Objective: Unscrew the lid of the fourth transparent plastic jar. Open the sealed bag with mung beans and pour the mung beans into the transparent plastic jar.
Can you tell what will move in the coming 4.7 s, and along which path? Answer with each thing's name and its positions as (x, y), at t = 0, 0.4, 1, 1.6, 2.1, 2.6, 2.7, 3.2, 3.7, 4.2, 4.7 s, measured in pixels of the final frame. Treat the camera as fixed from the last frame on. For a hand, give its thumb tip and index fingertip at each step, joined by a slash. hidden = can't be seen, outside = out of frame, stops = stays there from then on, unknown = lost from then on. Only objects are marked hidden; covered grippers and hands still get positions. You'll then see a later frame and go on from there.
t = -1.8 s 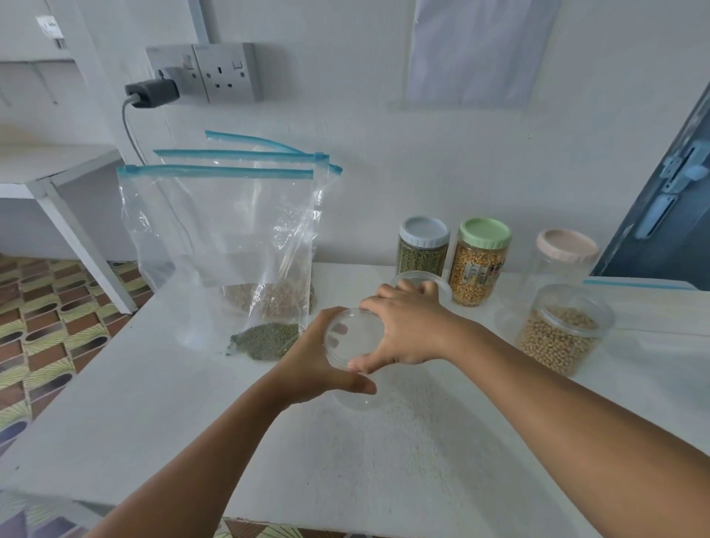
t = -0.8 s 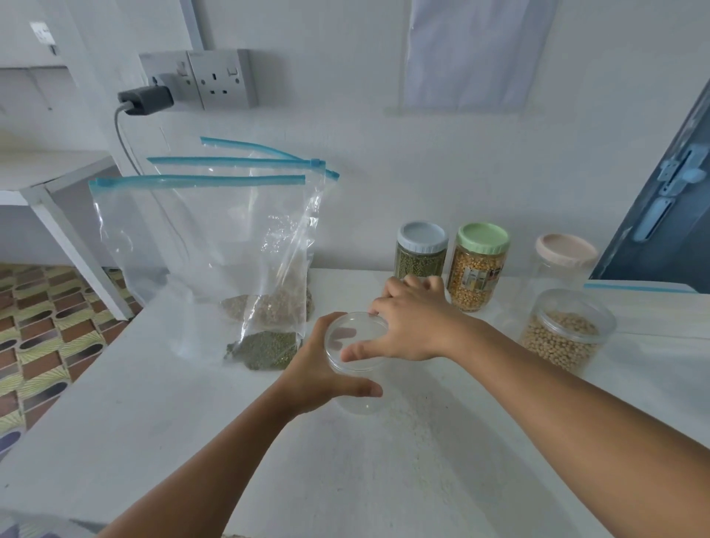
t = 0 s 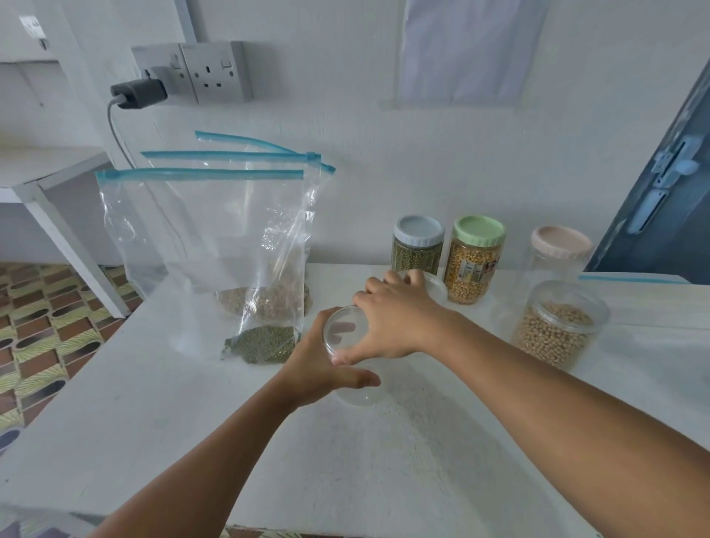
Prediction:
clear plastic jar lid: (355, 335) (355, 334) (356, 333) (356, 333) (375, 312) (446, 387) (444, 387) (437, 389) stops
clear zip bag of mung beans: (216, 266) (216, 266) (216, 266) (216, 266) (216, 266) (216, 266) (216, 266) (216, 266) (216, 266) (233, 266) (235, 273)
left hand: (378, 382)/(353, 309) (377, 387)/(352, 307) (378, 381)/(354, 311) (377, 381)/(352, 312) (376, 380)/(350, 310) (376, 376)/(351, 311) (377, 378)/(351, 312) (379, 380)/(352, 312) (295, 310)/(288, 268) (232, 192)/(223, 160) (230, 207)/(215, 169)
right hand: (332, 360)/(355, 307) (337, 360)/(362, 308) (353, 362)/(355, 288) (356, 367)/(351, 296) (363, 351)/(361, 271) (432, 416)/(457, 354) (438, 420)/(461, 358) (438, 422)/(457, 356) (350, 258)/(352, 241) (284, 212)/(306, 190) (276, 212)/(279, 168)

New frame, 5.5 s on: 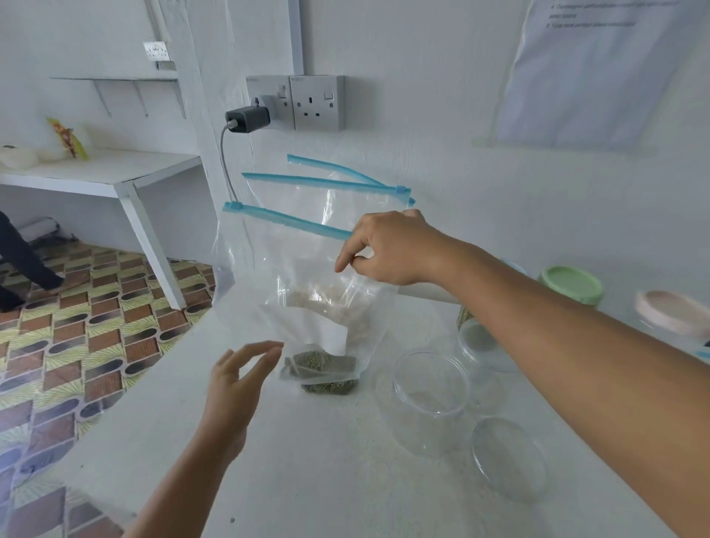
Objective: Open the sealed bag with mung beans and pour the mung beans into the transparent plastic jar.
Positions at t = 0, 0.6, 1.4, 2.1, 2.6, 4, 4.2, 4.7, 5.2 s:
clear zip bag of mung beans: (311, 305) (308, 304) (336, 280) (336, 286) (340, 314) (321, 260) (320, 257) (333, 261) (331, 254)
left hand: (280, 350)/(286, 344) (289, 347)/(290, 337) (276, 333)/(281, 317) (253, 316)/(263, 300) (258, 368)/(275, 351) (255, 250)/(252, 228) (255, 243)/(252, 220) (266, 242)/(269, 220) (266, 226)/(268, 207)
right hand: (353, 253)/(335, 268) (330, 253)/(304, 267) (410, 240)/(382, 246) (432, 277)/(408, 274) (422, 294)/(399, 291) (416, 319)/(409, 288) (418, 318)/(412, 293) (424, 320)/(418, 298) (423, 315)/(417, 292)

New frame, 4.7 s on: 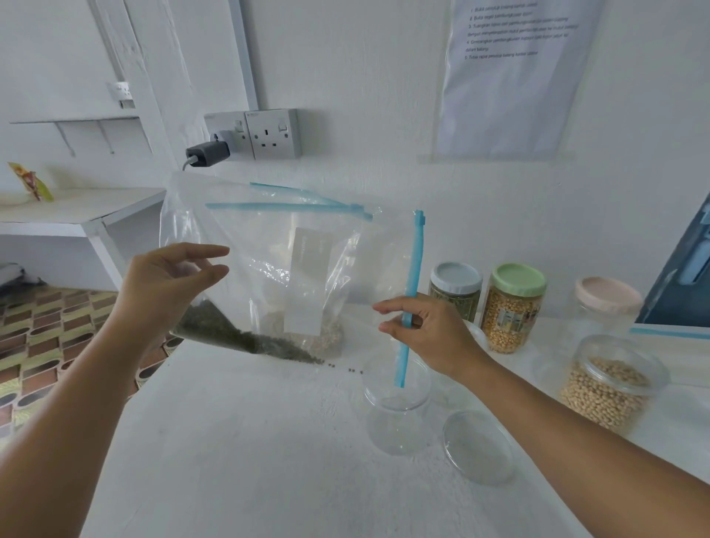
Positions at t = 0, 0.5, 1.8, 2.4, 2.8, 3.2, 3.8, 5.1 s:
clear zip bag of mung beans: (294, 277) (292, 272) (311, 263) (316, 260) (312, 259) (315, 250) (322, 245) (326, 239)
left hand: (228, 265)/(228, 245) (226, 251)/(226, 234) (249, 232)/(252, 217) (250, 224)/(254, 209) (246, 219)/(252, 206) (247, 207)/(251, 193) (256, 200)/(260, 184) (259, 187)/(265, 172)
right hand: (383, 324)/(376, 305) (381, 320)/(375, 299) (392, 333)/(387, 314) (395, 334)/(388, 314) (390, 334)/(385, 314) stops

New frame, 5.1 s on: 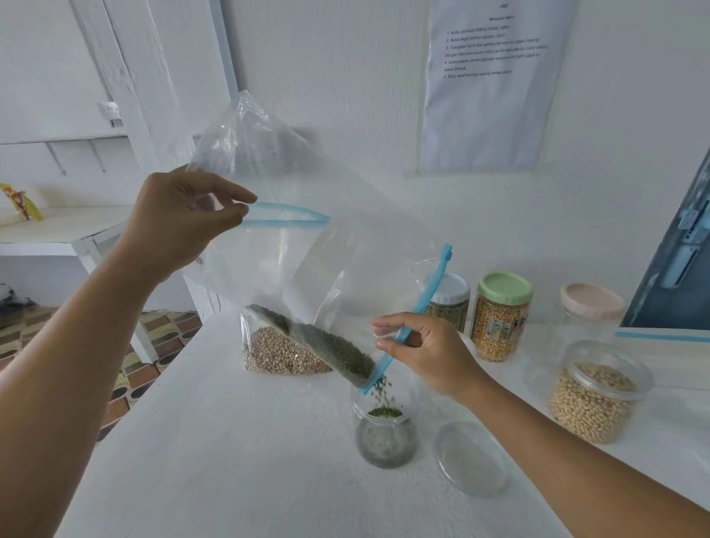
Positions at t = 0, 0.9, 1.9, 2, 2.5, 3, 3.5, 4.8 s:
clear zip bag of mung beans: (313, 255) (315, 257) (318, 258) (318, 258) (319, 258) (320, 253) (323, 252) (339, 243)
left hand: (245, 207)/(250, 193) (250, 209)/(258, 198) (245, 203)/(267, 196) (245, 203)/(268, 196) (246, 203)/(268, 194) (269, 213)/(265, 187) (271, 206)/(268, 181) (293, 190)/(292, 171)

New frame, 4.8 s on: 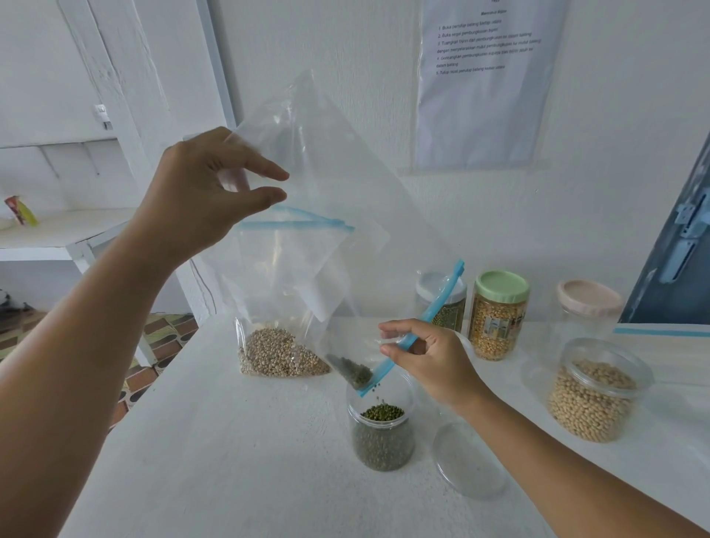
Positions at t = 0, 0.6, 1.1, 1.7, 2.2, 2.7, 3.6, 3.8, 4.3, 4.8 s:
clear zip bag of mung beans: (331, 244) (332, 245) (333, 244) (344, 244) (351, 244) (349, 263) (347, 278) (345, 278) (350, 270) (357, 279)
left hand: (282, 192)/(281, 171) (292, 202)/(288, 177) (289, 200)/(286, 172) (313, 195)/(311, 172) (321, 194)/(319, 174) (278, 259)/(282, 239) (349, 352)/(350, 342) (353, 354)/(356, 345) (369, 358)/(373, 342) (360, 358)/(368, 333)
right hand: (385, 348)/(381, 326) (387, 352)/(383, 329) (384, 353)/(382, 329) (379, 362)/(384, 341) (380, 360)/(379, 338) (387, 368)/(380, 359) (383, 365)/(375, 358) stops

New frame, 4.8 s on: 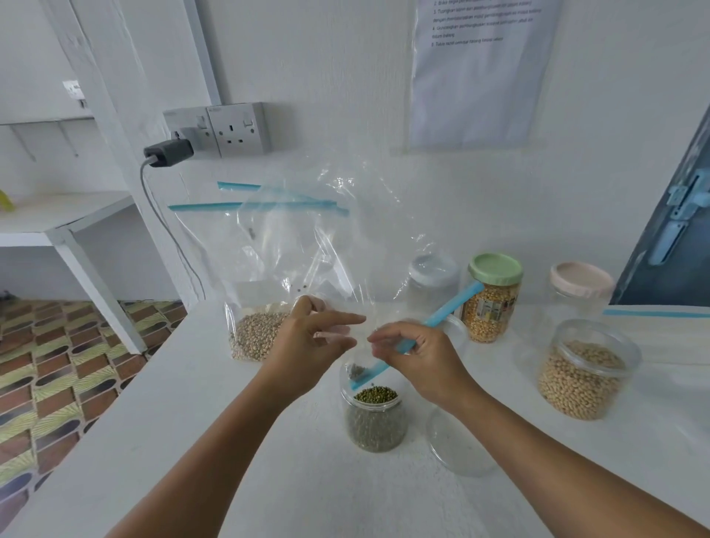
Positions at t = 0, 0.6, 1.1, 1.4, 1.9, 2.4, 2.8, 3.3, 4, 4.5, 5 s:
clear zip bag of mung beans: (349, 261) (356, 260) (355, 263) (366, 263) (362, 272) (342, 256) (336, 254) (335, 257) (337, 255) (350, 264) (364, 268)
left hand: (353, 341)/(360, 315) (351, 332)/(361, 319) (357, 338)/(364, 324) (347, 322)/(344, 282) (288, 245)/(292, 232) (267, 244)/(265, 228) (256, 244)/(249, 232) (251, 238)/(239, 228) (255, 232)/(243, 224) (284, 257)/(285, 234) (322, 318)/(329, 298)
right hand: (374, 347)/(371, 339) (379, 346)/(374, 336) (376, 347)/(372, 340) (382, 350)/(374, 342) (382, 358)/(371, 353) (382, 350)/(373, 344) (392, 329)/(382, 320) (391, 325)/(381, 308) (378, 342)/(370, 316) (385, 341)/(370, 318) (387, 338)/(375, 316)

